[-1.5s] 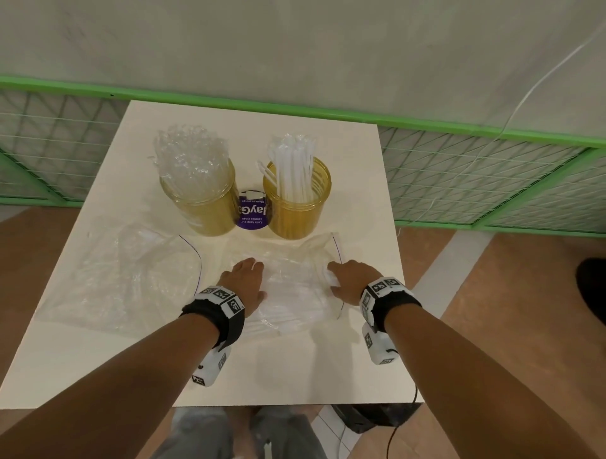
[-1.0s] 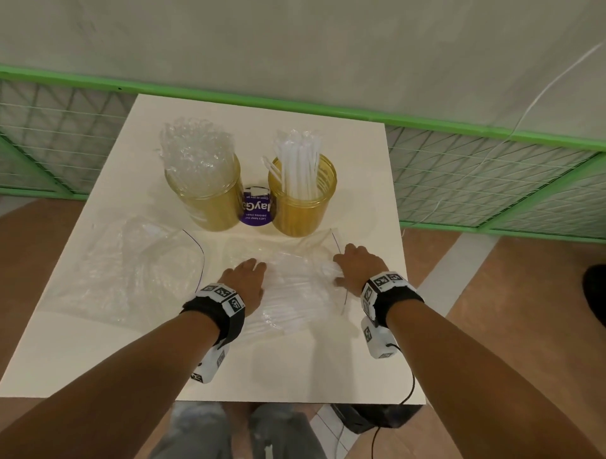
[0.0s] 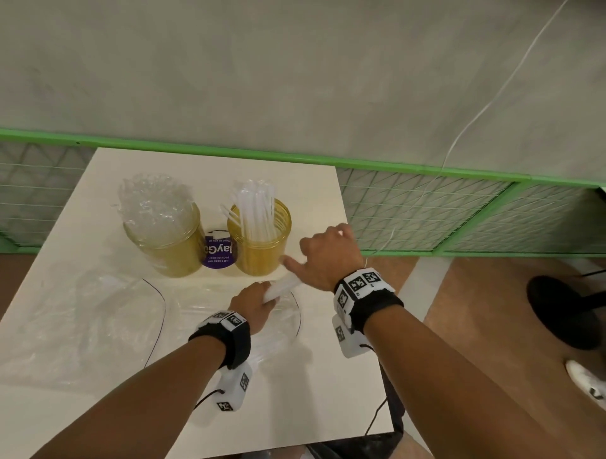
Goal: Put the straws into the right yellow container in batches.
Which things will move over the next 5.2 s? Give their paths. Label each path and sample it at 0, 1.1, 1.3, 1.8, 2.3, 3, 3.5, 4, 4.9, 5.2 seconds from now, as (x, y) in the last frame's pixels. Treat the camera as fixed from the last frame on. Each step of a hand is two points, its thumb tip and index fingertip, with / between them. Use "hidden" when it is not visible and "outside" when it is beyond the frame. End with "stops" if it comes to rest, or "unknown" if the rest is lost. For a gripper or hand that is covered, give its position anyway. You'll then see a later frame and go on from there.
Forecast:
bundle of white wrapped straws: (295, 277) (272, 266) (272, 262) (260, 217) (238, 232) (232, 222) (236, 243) (238, 211) (257, 212) (258, 206)
left hand: (279, 294)/(275, 284) (276, 286)/(274, 278) (281, 307)/(270, 279) (219, 271)/(233, 265) (211, 261)/(230, 265) (203, 253)/(212, 265) (209, 262)/(220, 270) (208, 247)/(222, 254) (233, 228)/(233, 225) (235, 209)/(239, 206)
right hand: (284, 258)/(310, 257) (250, 279)/(257, 270) (259, 262)/(263, 265) (255, 201)/(260, 208) (228, 220)/(228, 227) (228, 187)/(241, 189) (250, 195)/(244, 190) (217, 214)/(239, 213) (243, 234)/(270, 213) (246, 228)/(276, 203)

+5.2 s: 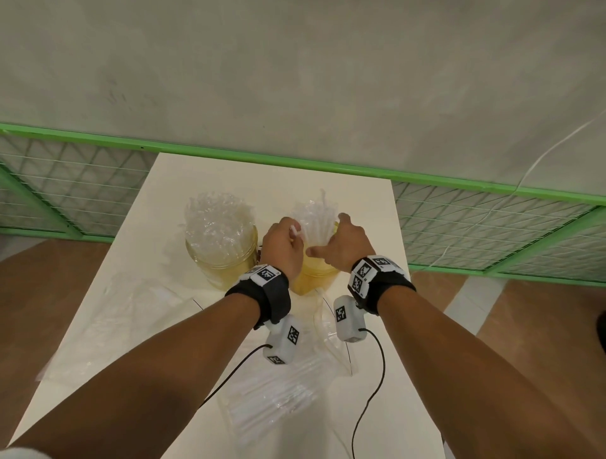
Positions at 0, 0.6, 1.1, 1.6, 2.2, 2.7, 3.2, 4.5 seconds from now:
clear zip bag of straws: (290, 374) (290, 374) (290, 374) (290, 374) (291, 366) (302, 380) (298, 382) (302, 413)
left hand: (295, 233)/(299, 229) (290, 247)/(291, 231) (301, 244)/(292, 225) (284, 260)/(288, 245) (262, 354)/(274, 316) (285, 373)/(296, 328) (286, 371)/(293, 325) (313, 343)/(317, 307)
right hand: (304, 253)/(335, 226) (310, 245)/(337, 201) (315, 249)/(325, 216) (340, 242)/(355, 204) (328, 328)/(325, 325) (329, 362)/(324, 339) (331, 374)/(323, 358) (330, 364)/(330, 348)

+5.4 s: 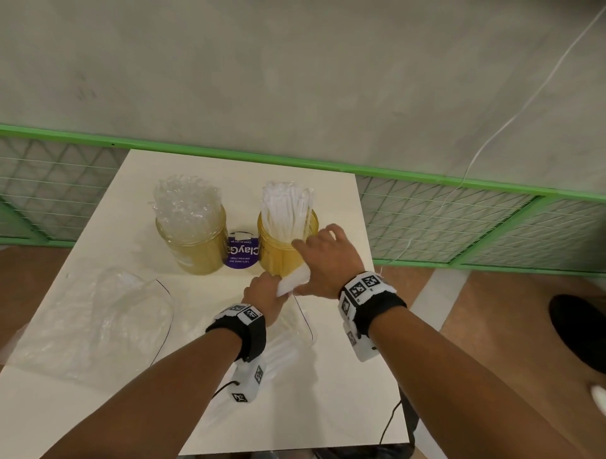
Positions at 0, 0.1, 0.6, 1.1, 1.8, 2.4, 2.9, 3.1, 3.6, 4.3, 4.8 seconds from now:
bundle of white wrapped straws: (295, 279) (298, 262) (295, 254) (293, 217) (276, 216) (281, 216) (315, 188) (302, 211) hidden hidden hidden
left hand: (290, 288)/(280, 285) (286, 284)/(276, 286) (299, 278)/(294, 267) (253, 265)/(267, 269) (252, 253)/(260, 257) (246, 250)/(261, 256) (263, 258)/(274, 234) (258, 257)/(273, 234) (258, 257)/(274, 232) (268, 294)/(257, 269) (261, 347)/(277, 295)
right hand: (294, 291)/(299, 249) (287, 265)/(304, 222) (264, 269)/(270, 259) (276, 200)/(275, 208) (239, 224)/(248, 232) (263, 199)/(265, 211) (302, 171)/(300, 183) (285, 200)/(299, 210) (285, 211)/(327, 167) (279, 238)/(289, 248) (309, 339)/(303, 319)

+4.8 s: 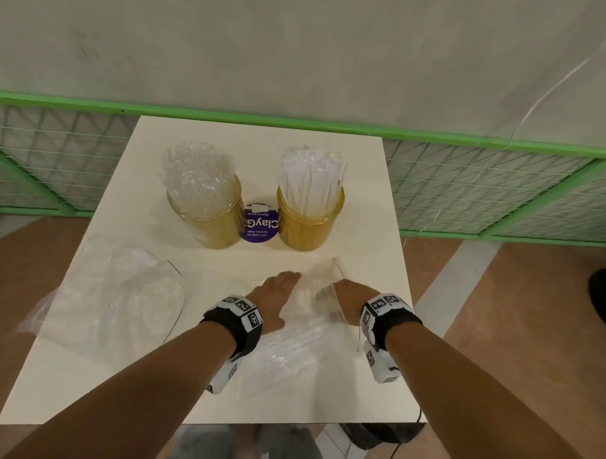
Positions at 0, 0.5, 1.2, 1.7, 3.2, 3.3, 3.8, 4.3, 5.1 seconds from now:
clear zip bag of straws: (298, 326) (305, 313) (300, 307) (300, 308) (289, 321) stops
bundle of white wrapped straws: hidden hidden (298, 316) (314, 294) (329, 238) (331, 235) (342, 214) (308, 200) (303, 203)
left hand: (281, 323)/(296, 271) (298, 312)/(290, 273) (269, 321)/(273, 275) (277, 309)/(272, 258) (336, 254)/(330, 253) (336, 256)/(333, 249) (328, 278)/(319, 268) (287, 234)/(298, 239) (272, 236)/(284, 241)
right hand: (331, 316)/(324, 295) (320, 331)/(324, 309) (317, 329)/(320, 307) (326, 302)/(332, 287) (329, 254)/(339, 231) (316, 259)/(322, 243) (334, 209)/(325, 214) (290, 207)/(285, 210) (292, 170)/(296, 178)

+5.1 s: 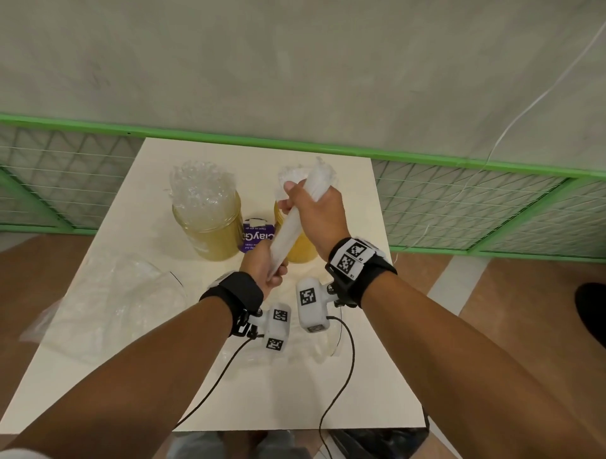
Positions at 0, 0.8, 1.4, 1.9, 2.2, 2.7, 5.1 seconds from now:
clear zip bag of straws: (292, 333) (292, 333) (292, 333) (292, 333) (292, 333) (292, 333) (288, 315)
bundle of white wrapped straws: (298, 216) (329, 163) hidden hidden hidden hidden hidden
left hand: (270, 247)/(280, 251) (277, 223)/(285, 217) (284, 225)/(284, 216) (281, 222)/(282, 213) (273, 225)/(281, 204) (276, 230)/(282, 207) (270, 333)/(274, 294)
right hand: (289, 186)/(292, 193) (323, 151)/(329, 166) (295, 208)/(326, 158) (287, 189)/(298, 159) (278, 186)/(278, 176) (299, 183)/(288, 168) (306, 334)/(302, 318)

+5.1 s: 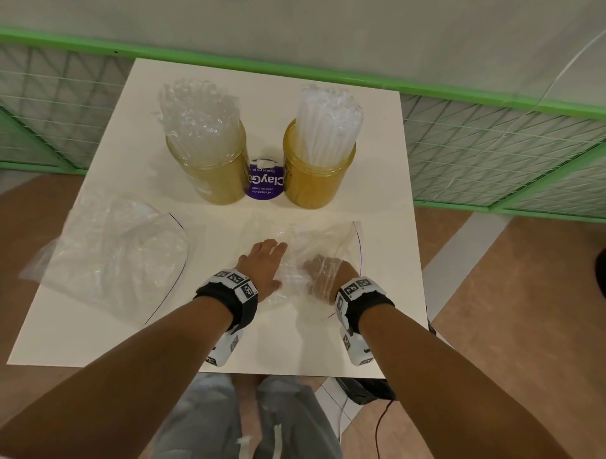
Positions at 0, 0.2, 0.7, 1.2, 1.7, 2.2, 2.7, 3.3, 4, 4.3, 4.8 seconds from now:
clear zip bag of straws: (298, 265) (303, 265) (320, 273) (308, 281) (297, 280) stops
bundle of white wrapped straws: (298, 274) (307, 271) (342, 253) (341, 242) (339, 193) (341, 176) (355, 105) (318, 126) (354, 73) (352, 74) (312, 106)
left hand: (278, 282)/(283, 242) (269, 277)/(281, 248) (322, 247)/(323, 203) (335, 250)/(327, 246) (326, 220)/(324, 221) (344, 228)/(328, 204) (285, 186)/(307, 201) (285, 175)/(294, 179) (277, 153)/(285, 152) (280, 171)/(297, 150) (282, 170)/(297, 152)
right hand: (316, 284)/(313, 269) (320, 274)/(321, 266) (351, 260)/(354, 253) (356, 243)/(356, 238) (338, 212)/(351, 188) (327, 179)/(322, 186) (339, 93)/(334, 100) (282, 145)/(287, 147) (332, 74)/(325, 86) (333, 67)/(336, 83) (295, 124)/(353, 71)

